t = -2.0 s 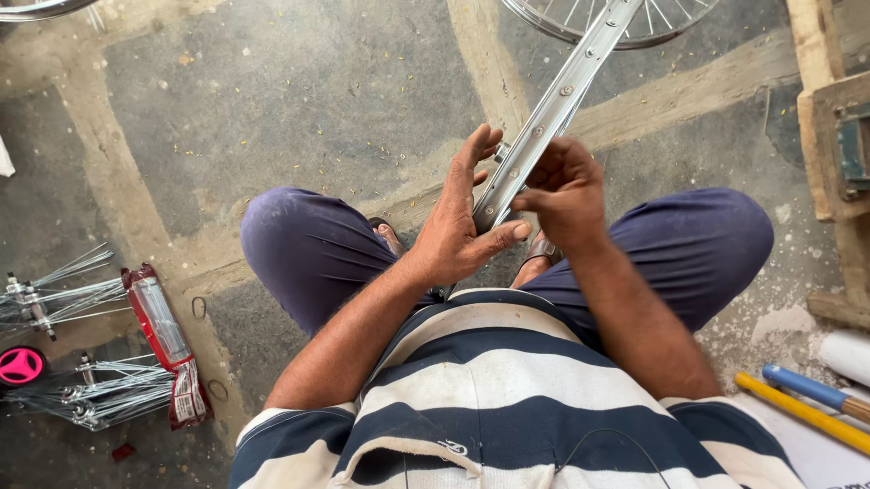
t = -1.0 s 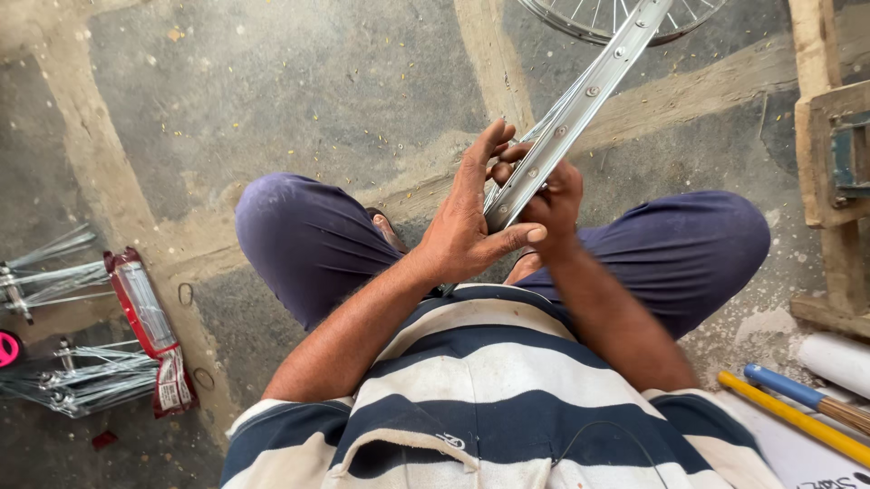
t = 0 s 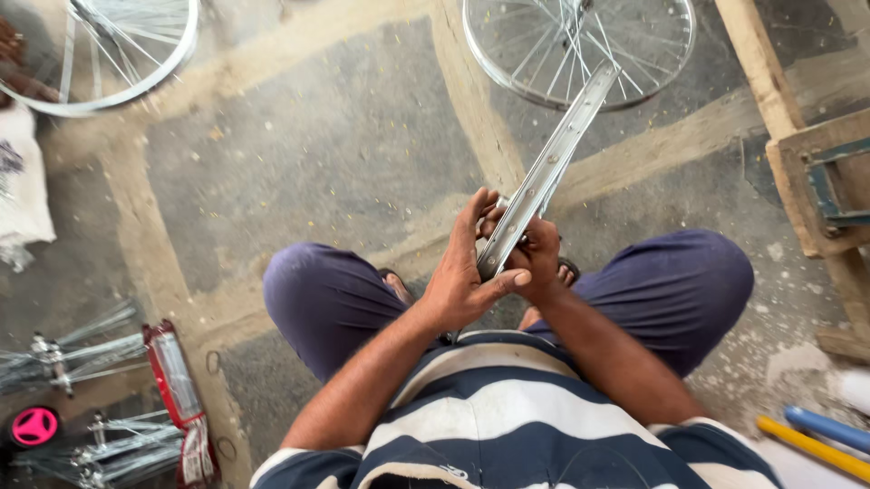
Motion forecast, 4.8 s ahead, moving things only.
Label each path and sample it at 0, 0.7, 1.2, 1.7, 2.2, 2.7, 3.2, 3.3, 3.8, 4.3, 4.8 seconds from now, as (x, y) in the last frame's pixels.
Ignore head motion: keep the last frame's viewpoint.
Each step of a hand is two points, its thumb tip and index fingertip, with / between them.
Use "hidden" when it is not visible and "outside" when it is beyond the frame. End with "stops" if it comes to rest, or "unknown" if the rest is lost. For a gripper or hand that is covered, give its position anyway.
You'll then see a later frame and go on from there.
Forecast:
silver spoked bicycle wheel: (546, 170) (536, 176) (542, 177) (532, 170) (530, 166) (533, 163) (528, 168) (527, 167) (533, 162) (535, 158) (538, 167)
left hand: (526, 281)/(477, 189) (518, 277)/(467, 189) (524, 280)/(478, 188) (515, 272)/(468, 185) (525, 263)/(483, 172) (505, 251)/(487, 171) (510, 260)/(470, 179) (512, 259)/(462, 172) (515, 266)/(468, 180) (516, 262)/(467, 178) (525, 270)/(479, 181)
right hand: (493, 232)/(491, 215) (514, 236)/(510, 219) (500, 241)/(501, 212) (513, 242)/(484, 217) (506, 236)/(511, 210) (516, 213)/(522, 193) (484, 224)/(482, 191) (479, 235)/(471, 196) (489, 216)/(509, 203) (490, 223)/(483, 195) (516, 234)/(522, 197)

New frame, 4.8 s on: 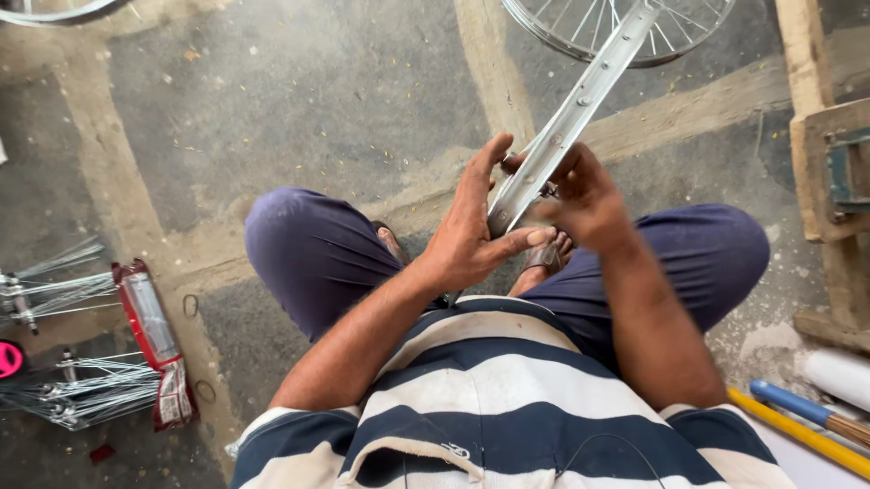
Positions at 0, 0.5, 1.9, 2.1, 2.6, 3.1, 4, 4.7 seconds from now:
silver spoked bicycle wheel: (567, 122) (552, 125) (557, 126) (561, 123) (558, 121) (545, 127) (560, 130) (562, 136)
left hand: (543, 239)/(497, 135) (531, 240)/(484, 138) (535, 238)/(488, 139) (545, 224)/(507, 116) (524, 234)/(504, 143) (523, 234)/(481, 136) (530, 244)/(478, 140) (533, 252)/(486, 149)
right hand: (533, 197)/(543, 156) (536, 193)/(516, 165) (518, 183)/(535, 165) (529, 192)/(536, 162) (540, 187)/(543, 171) (539, 194)/(538, 172) (501, 182)/(504, 155) (508, 184)/(509, 155)

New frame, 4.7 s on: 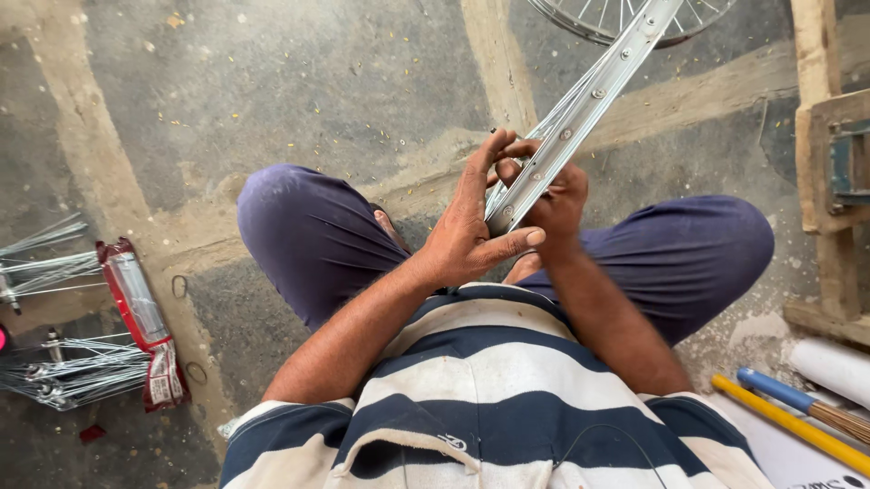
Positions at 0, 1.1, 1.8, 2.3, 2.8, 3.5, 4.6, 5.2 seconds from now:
left hand: (537, 241)/(495, 132) (535, 241)/(491, 136) (532, 236)/(487, 135) (529, 237)/(489, 131) (547, 182)/(550, 65) (540, 221)/(506, 119) (540, 229)/(497, 121) (539, 234)/(494, 124)
right hand: (515, 171)/(517, 140) (523, 183)/(530, 150) (506, 188)/(515, 165) (519, 197)/(514, 156) (559, 175)/(556, 157) (550, 157)/(539, 144) (508, 172)/(508, 137) (549, 189)/(543, 155)

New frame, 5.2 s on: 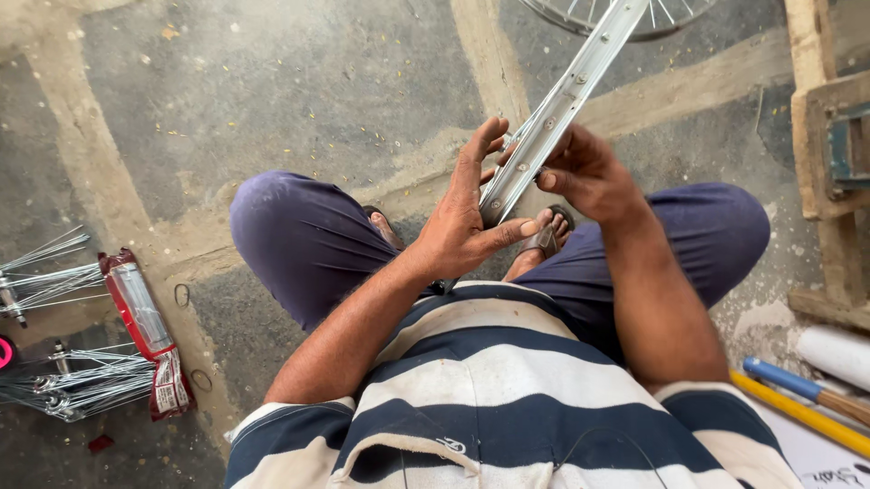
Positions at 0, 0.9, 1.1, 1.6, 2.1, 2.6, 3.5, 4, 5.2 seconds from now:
left hand: (534, 232)/(487, 123) (540, 237)/(494, 129) (543, 233)/(500, 126) (537, 235)/(493, 125) (533, 233)/(499, 122) (519, 214)/(506, 107) (530, 226)/(482, 123) (533, 229)/(488, 123) (539, 235)/(494, 129)
right hand: (545, 186)/(538, 153) (529, 188)/(532, 151) (546, 178)/(542, 135) (543, 186)/(515, 162) (521, 179)/(534, 158) (550, 177)/(553, 160) (494, 168)/(491, 151) (509, 184)/(537, 170) (554, 187)/(544, 150)

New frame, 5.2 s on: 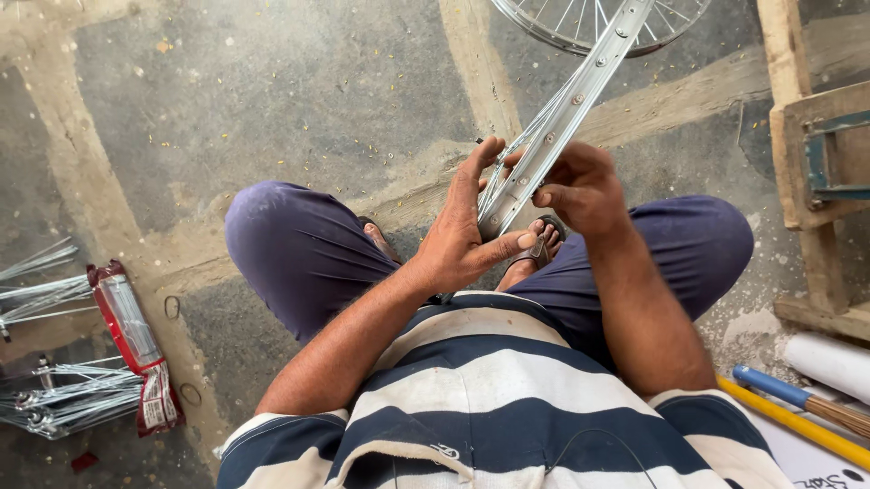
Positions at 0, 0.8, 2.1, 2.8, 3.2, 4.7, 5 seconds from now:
silver spoked bicycle wheel: (557, 122) (553, 124) (561, 123) (547, 120) (551, 119) (540, 126) (531, 141)
left hand: (531, 242)/(485, 139) (528, 242)/(483, 137) (530, 242)/(487, 142) (531, 197)/(512, 96) (516, 217)/(494, 127) (515, 233)/(463, 128) (512, 239)/(463, 136)
right hand: (545, 195)/(535, 159) (488, 176)/(495, 145) (509, 204)/(507, 170) (537, 169)/(540, 152) (528, 161)/(537, 144) (497, 180)/(495, 146) (501, 185)/(508, 160)

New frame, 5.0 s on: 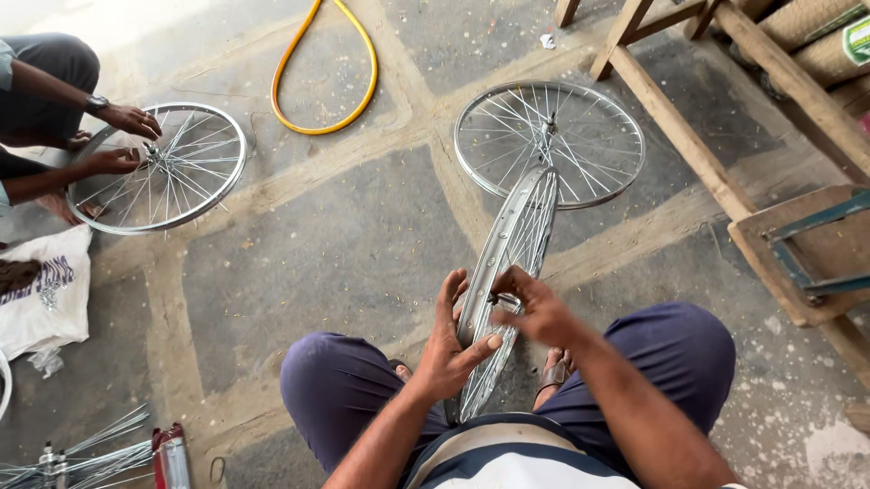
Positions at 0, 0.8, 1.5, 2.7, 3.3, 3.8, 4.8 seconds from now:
silver spoked bicycle wheel: (508, 269) (523, 256) (528, 254) (519, 250) (524, 257) stops
left hand: (501, 340)/(457, 269) (515, 342)/(469, 270) (518, 347)/(476, 274) (504, 333)/(483, 267) (511, 344)/(479, 274) (514, 347)/(470, 274) (512, 345)/(472, 276)
right hand: (495, 306)/(498, 286) (493, 305)/(501, 291) (516, 314)/(494, 298) (514, 306)/(516, 292) (493, 308)/(505, 301) (483, 302)/(480, 287) (502, 330)/(485, 307)

